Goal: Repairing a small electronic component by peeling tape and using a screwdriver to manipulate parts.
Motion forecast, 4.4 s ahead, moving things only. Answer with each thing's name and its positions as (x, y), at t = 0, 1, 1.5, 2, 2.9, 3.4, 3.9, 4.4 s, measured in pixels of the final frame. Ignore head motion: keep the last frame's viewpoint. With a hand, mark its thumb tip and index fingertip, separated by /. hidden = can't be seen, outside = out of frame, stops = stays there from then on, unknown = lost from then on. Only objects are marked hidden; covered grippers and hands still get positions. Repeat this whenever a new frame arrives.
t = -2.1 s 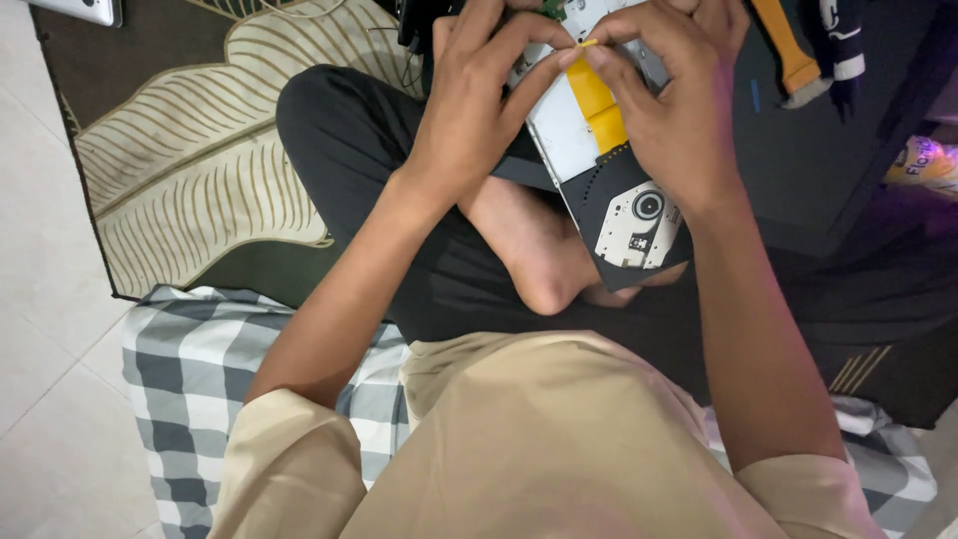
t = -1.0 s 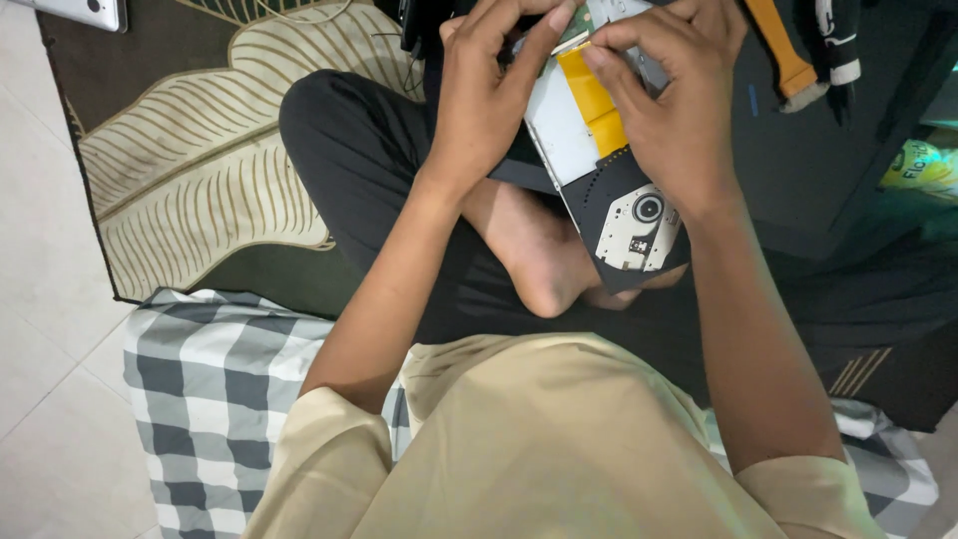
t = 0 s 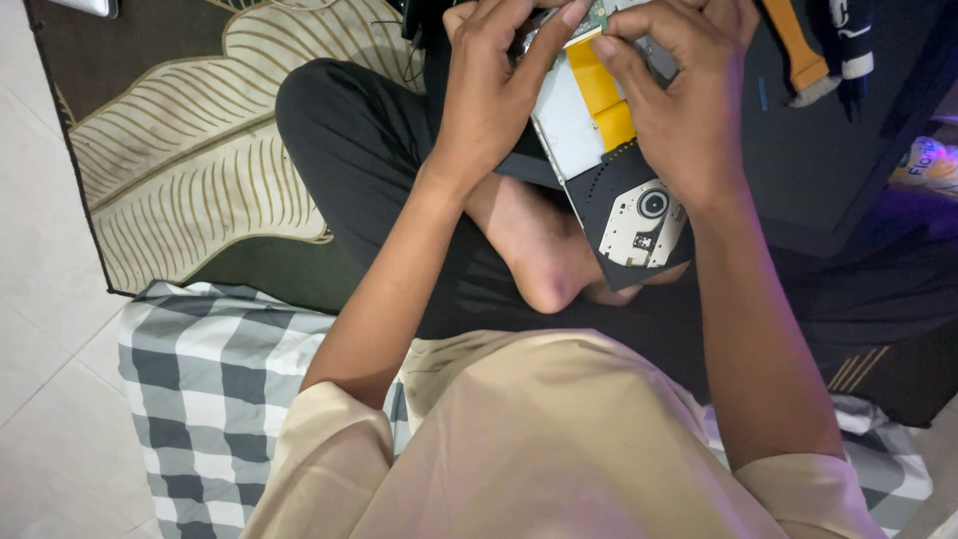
left hand: (579, 21)/(580, 2) (578, 27)/(574, 11) (576, 26)/(571, 14) (575, 28)/(566, 13) (572, 31)/(564, 17) stops
right hand: (598, 43)/(606, 35) (583, 53)/(611, 45) (584, 54)/(609, 43) (583, 50)/(614, 44) (586, 53)/(621, 49) (586, 59)/(621, 44) stops

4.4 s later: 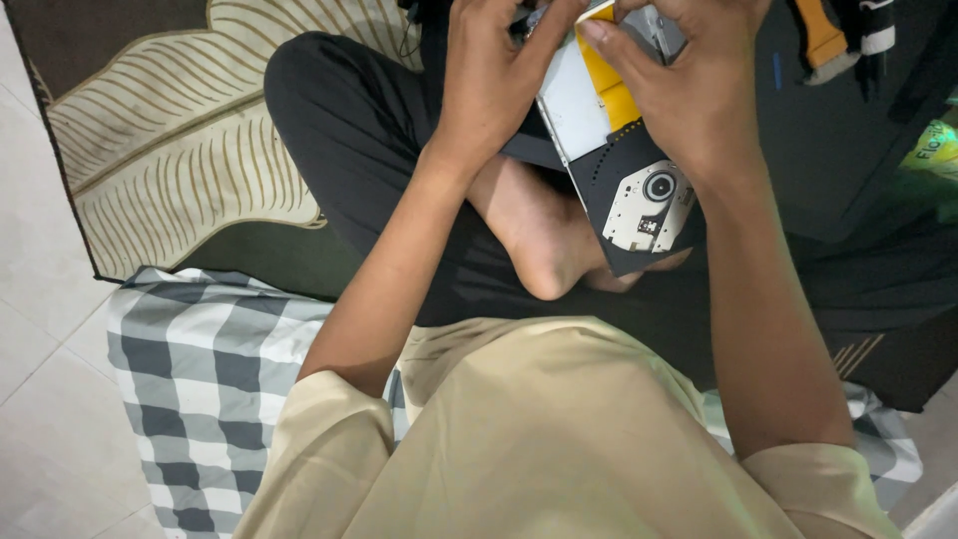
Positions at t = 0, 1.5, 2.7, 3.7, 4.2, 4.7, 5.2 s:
left hand: (580, 3)/outside (581, 3)/outside (584, 8)/outside outside (582, 35)/outside stops
right hand: (590, 33)/(627, 15) (595, 31)/(634, 10) (599, 30)/outside (612, 7)/outside (613, 5)/outside (614, 7)/outside (619, 0)/outside

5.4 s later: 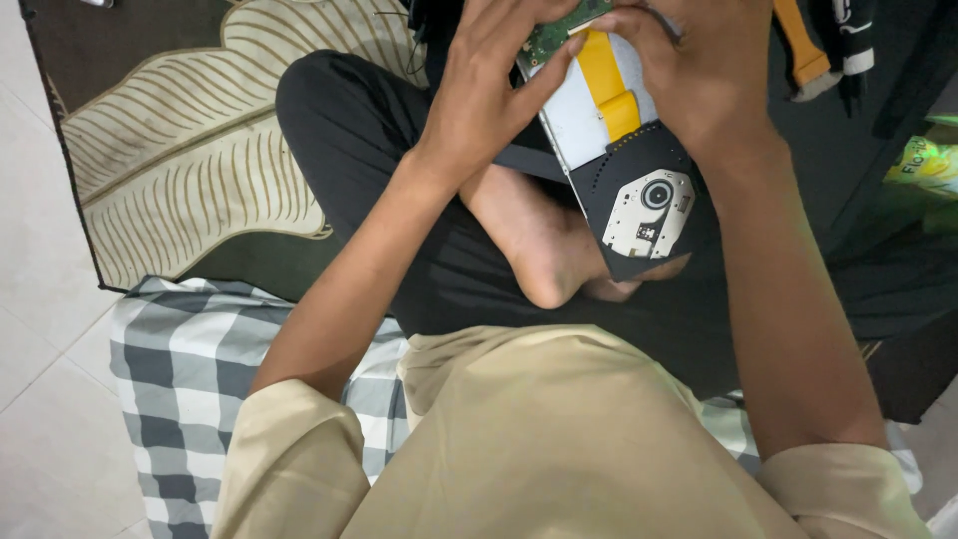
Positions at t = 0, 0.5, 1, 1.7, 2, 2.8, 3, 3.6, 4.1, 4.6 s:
opened optical drive with yellow ribbon cable: (620, 141) (619, 140) (618, 141) (617, 142) (614, 143) (613, 139) (617, 140) (610, 145) (606, 145) (600, 140)
left hand: (572, 52)/(566, 6) (572, 49)/(569, 8) (574, 49)/(571, 8) (574, 47)/(574, 8) (571, 40)/(568, 3) (557, 20)/outside (542, 31)/outside (535, 50)/(526, 13) (538, 53)/(525, 5) (531, 43)/outside
right hand: (608, 13)/(610, 6) (612, 18)/(621, 1) (603, 19)/outside (599, 15)/outside outside outside outside (592, 4)/outside outside (607, 44)/(596, 5)

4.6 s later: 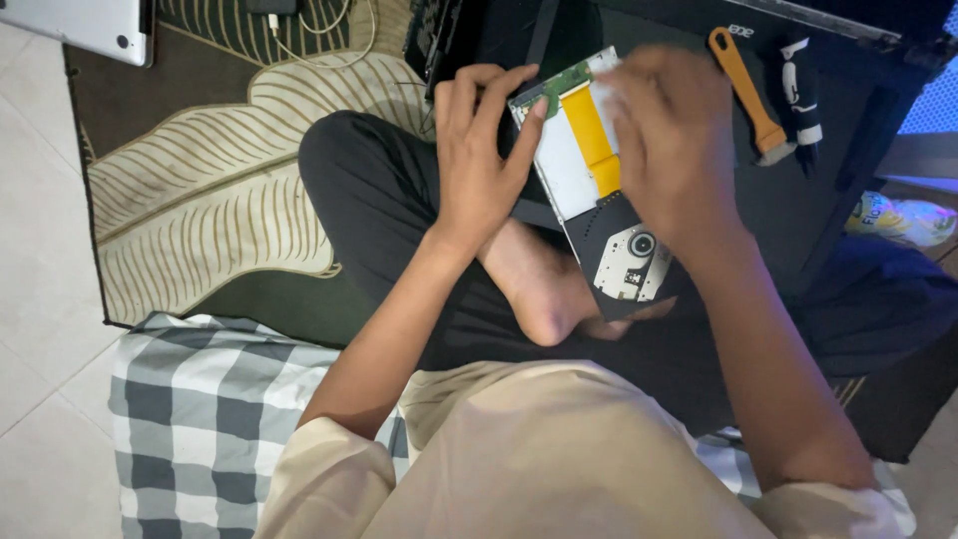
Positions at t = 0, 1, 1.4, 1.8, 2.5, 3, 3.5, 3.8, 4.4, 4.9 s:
left hand: (545, 106)/(537, 69) (539, 108)/(532, 83) (548, 111)/(531, 76) (541, 115)/(528, 75) (537, 116)/(526, 77) (543, 125)/(523, 73) (525, 114)/(518, 74) (522, 110)/(514, 82) (556, 132)/(521, 80) (546, 145)/(513, 105)
right hand: (611, 110)/(601, 80) (622, 137)/(593, 79) (622, 150)/(589, 78) (629, 156)/(596, 76) (623, 142)/(594, 80) (632, 151)/(596, 83) (633, 156)/(595, 84) (639, 151)/(597, 85) (633, 154)/(596, 81) (643, 154)/(594, 89)

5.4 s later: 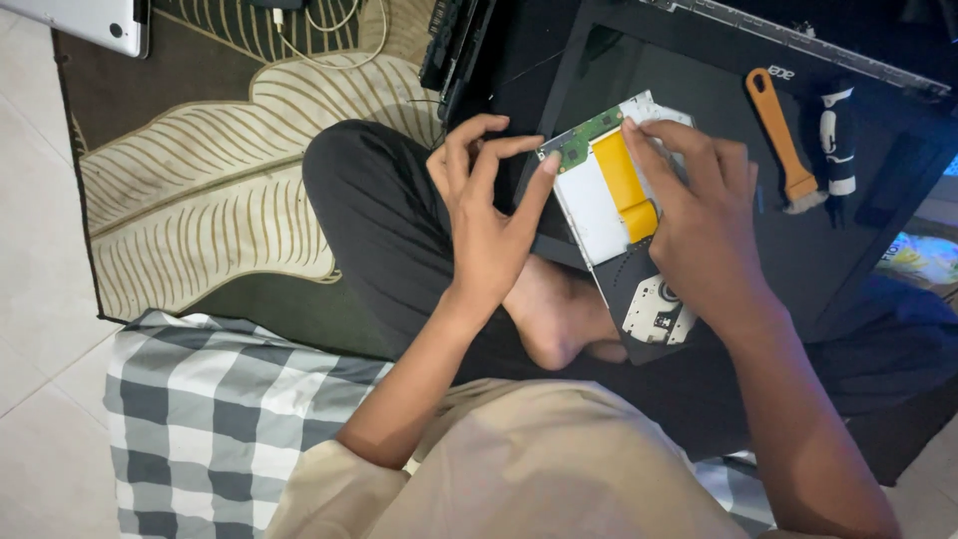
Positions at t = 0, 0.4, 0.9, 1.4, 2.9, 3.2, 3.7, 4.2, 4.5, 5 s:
opened optical drive with yellow ribbon cable: (638, 232) (633, 231) (634, 230) (630, 228) (627, 229) (626, 228) (613, 233) (614, 243) (614, 240) (672, 204)
left hand: (555, 166)/(540, 144) (555, 160)/(538, 149) (554, 159)/(537, 149) (553, 158)/(534, 148) (562, 169)/(533, 149) (562, 166)/(532, 151) (570, 172)/(529, 166) (563, 190)/(524, 185) (557, 191)/(523, 157) (481, 208)/(501, 220)
right hand: (669, 199)/(629, 123) (667, 188)/(628, 123) (663, 193)/(625, 123) (667, 199)/(624, 124) (661, 205)/(619, 131) (661, 204)/(620, 125) (646, 220)/(610, 146) (651, 229)/(617, 153) (699, 257)/(684, 205) (949, 164)/outside

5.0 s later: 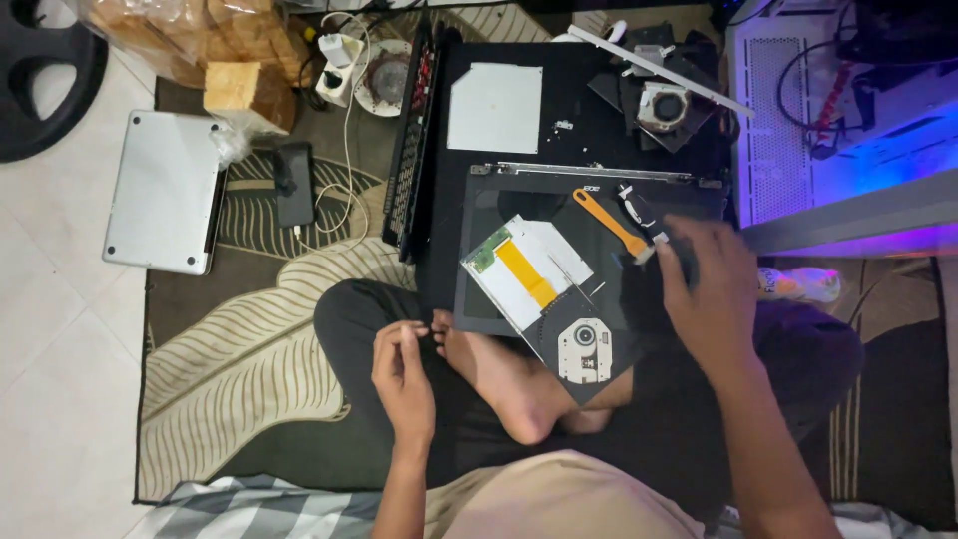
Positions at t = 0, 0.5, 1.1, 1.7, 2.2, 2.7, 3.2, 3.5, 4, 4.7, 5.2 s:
black and white screwdriver: (642, 217) (668, 229) (731, 347) (676, 331) (627, 343) (625, 335) (634, 334) (627, 337) (594, 350) (542, 218) (536, 222)
tiny screw: hidden hidden (551, 150) hidden hidden (552, 324) (553, 325) (554, 325) (536, 315) hidden hidden
left hand: (411, 327)/(428, 334) (507, 174)/(509, 173) (539, 158)/(540, 156) (558, 334)/(574, 324) (539, 332)/(555, 329) (540, 333)/(556, 328) (539, 331)/(554, 328) (542, 333)/(555, 329) (540, 328)/(560, 324) (495, 270)/(487, 241) (495, 269)/(488, 249)
right hand: (656, 247)/(664, 218) (681, 251)/(702, 203) (724, 377)/(775, 303) (635, 333)/(753, 313) (595, 330)/(677, 334) (590, 327)/(675, 329) (596, 324)/(693, 328) (588, 326)/(688, 332) (568, 337)/(622, 365) (532, 243)/(556, 192) (530, 244)/(549, 200)

